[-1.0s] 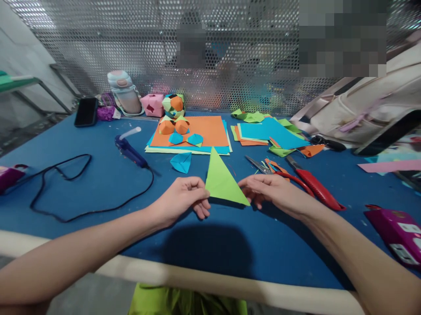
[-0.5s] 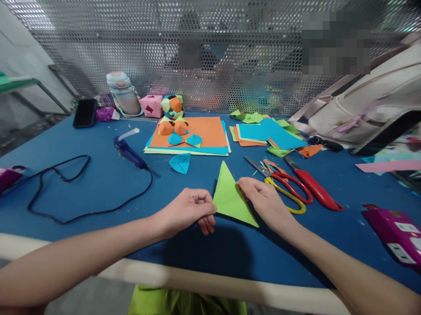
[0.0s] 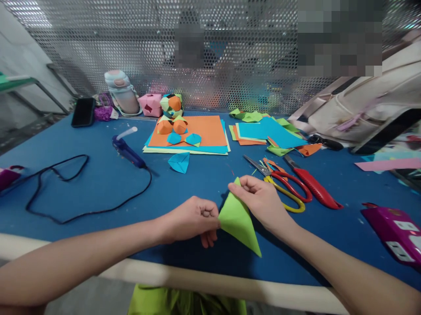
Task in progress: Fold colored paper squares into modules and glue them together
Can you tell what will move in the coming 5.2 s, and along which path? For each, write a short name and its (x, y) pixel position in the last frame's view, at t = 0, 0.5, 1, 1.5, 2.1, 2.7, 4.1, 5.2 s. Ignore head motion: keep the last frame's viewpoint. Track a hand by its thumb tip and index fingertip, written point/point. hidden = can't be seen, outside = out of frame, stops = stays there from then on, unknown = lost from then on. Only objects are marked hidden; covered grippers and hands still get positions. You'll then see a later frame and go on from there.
green origami paper square: (239, 220) (239, 223) (226, 194) (222, 180) (228, 182) (223, 183) (216, 196) (223, 217)
left hand: (224, 224)/(217, 227) (223, 227)/(216, 228) (218, 208)/(210, 209) (218, 196)/(208, 203) (217, 198)/(208, 203) (203, 186)/(195, 186) (203, 179)/(203, 176) (215, 193)/(216, 199)
right hand: (230, 182)/(239, 195) (234, 178)/(241, 193) (231, 183)/(247, 201) (224, 202)/(226, 172) (236, 181)/(229, 181) (235, 187)/(234, 185) (240, 196)/(222, 192) (223, 202)/(223, 206)

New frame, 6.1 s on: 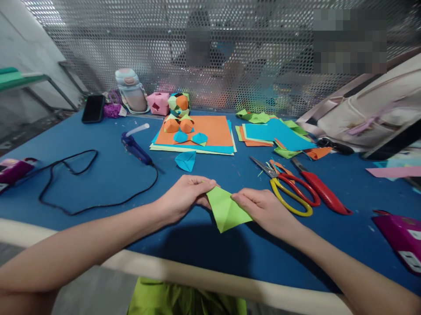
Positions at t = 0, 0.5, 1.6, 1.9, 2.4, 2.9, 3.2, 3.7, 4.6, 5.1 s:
green origami paper square: (226, 209) (214, 186) (225, 194) (224, 196) (224, 198) (224, 202) stops
left hand: (221, 182)/(222, 193) (200, 166)/(205, 173) (215, 201)/(228, 182) (220, 187)/(225, 179) (224, 195)/(228, 184) (222, 201)/(229, 188) (221, 201)/(229, 187) (220, 198)/(223, 187) (219, 202)/(223, 194) (218, 200)/(224, 190)
right hand: (232, 196)/(248, 212) (244, 185)/(251, 203) (234, 189)/(229, 192) (234, 189)/(225, 190) (232, 189)/(223, 192) (228, 194)/(222, 192) (229, 191)/(222, 189) (229, 196)/(226, 204) (232, 191)/(222, 195) (226, 202)/(221, 201)

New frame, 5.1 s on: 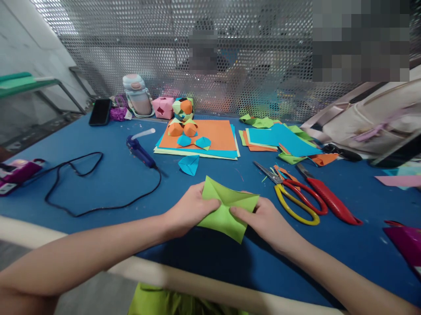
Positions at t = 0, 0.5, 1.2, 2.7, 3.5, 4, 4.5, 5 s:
green origami paper square: (226, 209) (225, 208) (226, 210) (230, 218) (230, 220) (230, 221) (223, 229) (223, 228)
left hand: (222, 206)/(228, 196) (224, 203)/(230, 194) (222, 204)/(224, 200) (222, 207)/(227, 215) (221, 211)/(222, 217) (221, 210)/(218, 217) (225, 205)/(226, 209) (225, 203)/(227, 205)
right hand: (229, 208)/(224, 206) (229, 207)/(221, 200) (231, 203)/(225, 198) (229, 206)/(236, 210) (229, 204)/(233, 210) (233, 208)/(239, 219) (231, 209)/(233, 223) (230, 210)/(233, 221)

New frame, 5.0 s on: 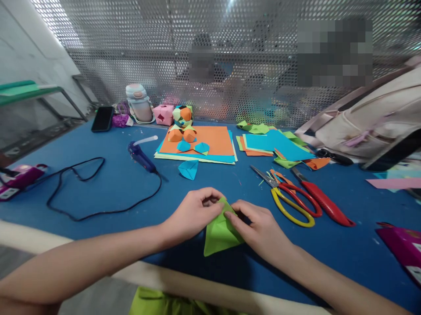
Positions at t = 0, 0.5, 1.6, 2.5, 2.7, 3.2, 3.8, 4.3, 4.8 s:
left hand: (224, 205)/(226, 208) (225, 204)/(226, 208) (225, 204)/(227, 209) (219, 215)/(223, 212) (220, 215)/(222, 213) (220, 215)/(222, 213) (219, 216)/(224, 215) (223, 216)/(225, 212) (223, 218)/(224, 212)
right hand: (228, 212)/(232, 223) (227, 213)/(227, 221) (229, 213)/(229, 216) (231, 212)/(232, 217) (231, 213)/(225, 214) (229, 214)/(227, 217) (234, 218)/(221, 220) (237, 220)/(223, 221) (232, 226)/(220, 223)

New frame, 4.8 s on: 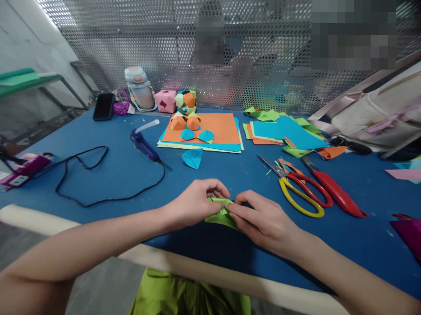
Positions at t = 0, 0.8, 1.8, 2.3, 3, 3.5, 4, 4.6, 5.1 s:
green origami paper square: (224, 214) (225, 224) (226, 221) (230, 218) (228, 220) (227, 225) (228, 225) stops
left hand: (228, 206)/(229, 201) (225, 212)/(230, 209) (218, 208)/(224, 213) (222, 208)/(230, 209) (222, 208)/(230, 210) (220, 211)/(224, 214) (226, 209)/(230, 217) (224, 204)/(227, 212) (221, 207)/(227, 211)
right hand: (237, 215)/(225, 211) (235, 213)/(229, 212) (234, 211)/(231, 214) (236, 206)/(231, 210) (234, 209)/(229, 212) (233, 213)/(228, 215) (236, 215)/(229, 216) (235, 208)/(228, 209) (238, 207)/(232, 212)

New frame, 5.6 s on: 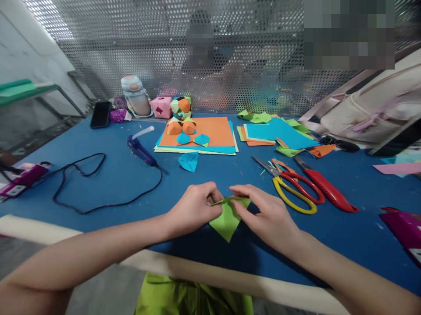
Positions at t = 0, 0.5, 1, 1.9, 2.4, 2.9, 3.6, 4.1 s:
green origami paper square: (227, 218) (228, 208) (230, 214) (230, 217) (227, 214) (228, 205) (228, 210) (225, 206)
left hand: (216, 206)/(216, 207) (219, 205)/(224, 199) (219, 207)/(227, 205) (222, 205)/(229, 209) (220, 204)/(228, 206) (221, 194)/(225, 193) (221, 193)/(223, 201) (220, 191)/(226, 193)
right hand: (236, 200)/(229, 192) (234, 197)/(231, 193) (235, 196)/(234, 202) (237, 204)/(229, 204) (238, 209)/(225, 204) (238, 199)/(230, 197) (236, 197)/(229, 193) (232, 205)/(224, 192)

